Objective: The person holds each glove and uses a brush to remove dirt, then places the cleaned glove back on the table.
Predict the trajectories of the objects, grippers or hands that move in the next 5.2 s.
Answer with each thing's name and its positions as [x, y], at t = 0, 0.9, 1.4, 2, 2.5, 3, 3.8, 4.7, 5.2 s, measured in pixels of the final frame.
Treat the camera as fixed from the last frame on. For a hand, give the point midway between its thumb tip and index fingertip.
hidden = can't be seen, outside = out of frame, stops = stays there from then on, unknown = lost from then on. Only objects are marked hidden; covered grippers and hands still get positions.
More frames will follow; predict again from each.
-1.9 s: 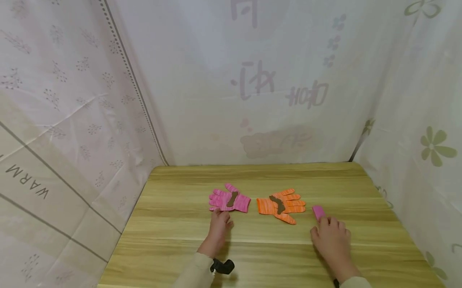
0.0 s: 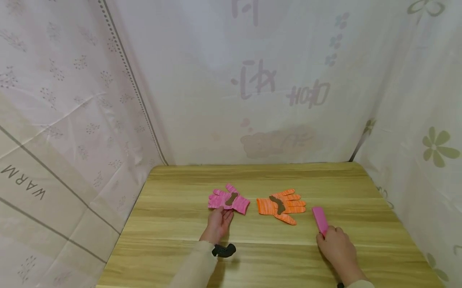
pink knit glove: [229, 200] [223, 204] [229, 208] [241, 213] [246, 214] [248, 217] [253, 222] stops
pink brush: [323, 228] [314, 224] [307, 224] [291, 223] [280, 220] [270, 219] [254, 218] stops
left hand: [232, 205] [225, 205] [229, 204] [238, 209] [244, 211] [247, 213] [256, 214] stops
right hand: [331, 235] [323, 228] [316, 226] [299, 224] [289, 222] [280, 225] [263, 221] stops

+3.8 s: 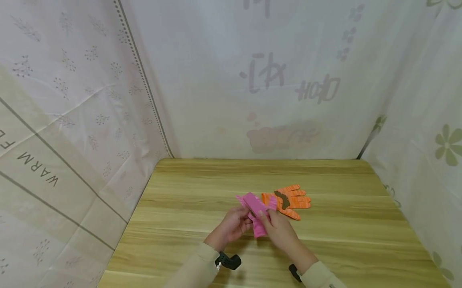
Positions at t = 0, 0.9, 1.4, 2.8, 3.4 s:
pink knit glove: [258, 215] [258, 216] [258, 215] [257, 211] [254, 206]
right hand: [268, 215] [267, 216] [268, 214] [271, 213] [278, 212]

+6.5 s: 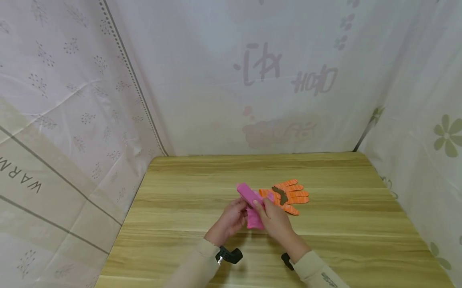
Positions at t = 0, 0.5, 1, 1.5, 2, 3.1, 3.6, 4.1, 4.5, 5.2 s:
pink knit glove: [253, 214] [253, 214] [251, 215] [248, 211] [246, 208] [246, 214] [245, 212] [245, 211] [245, 210] [247, 214]
left hand: [258, 199] [257, 201] [256, 202] [250, 200] [247, 199] [251, 201] [248, 200] [248, 198] [250, 198] [252, 201]
right hand: [265, 206] [266, 208] [267, 211] [271, 213] [271, 208] [263, 212] [266, 211] [270, 213] [270, 208] [265, 213]

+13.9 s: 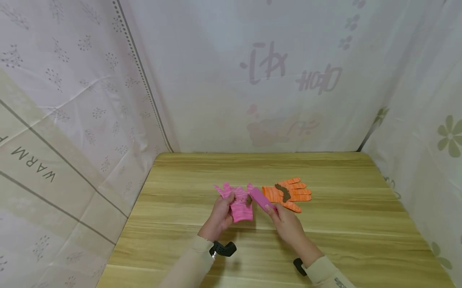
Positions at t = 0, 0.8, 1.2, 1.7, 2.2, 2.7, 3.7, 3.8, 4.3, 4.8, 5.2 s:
pink knit glove: [239, 202] [243, 203] [238, 201] [235, 200] [236, 201] [232, 198] [232, 198] [233, 198] [236, 200] [248, 210] [251, 215]
pink brush: [265, 203] [257, 201] [261, 202] [263, 202] [253, 202] [259, 201] [265, 204] [265, 204] [266, 202] [260, 202] [255, 204]
left hand: [242, 191] [250, 194] [245, 192] [241, 191] [243, 192] [238, 189] [236, 188] [236, 188] [238, 192] [248, 201] [256, 204]
right hand: [276, 209] [268, 208] [272, 209] [274, 208] [264, 208] [270, 205] [275, 207] [275, 208] [274, 209] [268, 211] [262, 211]

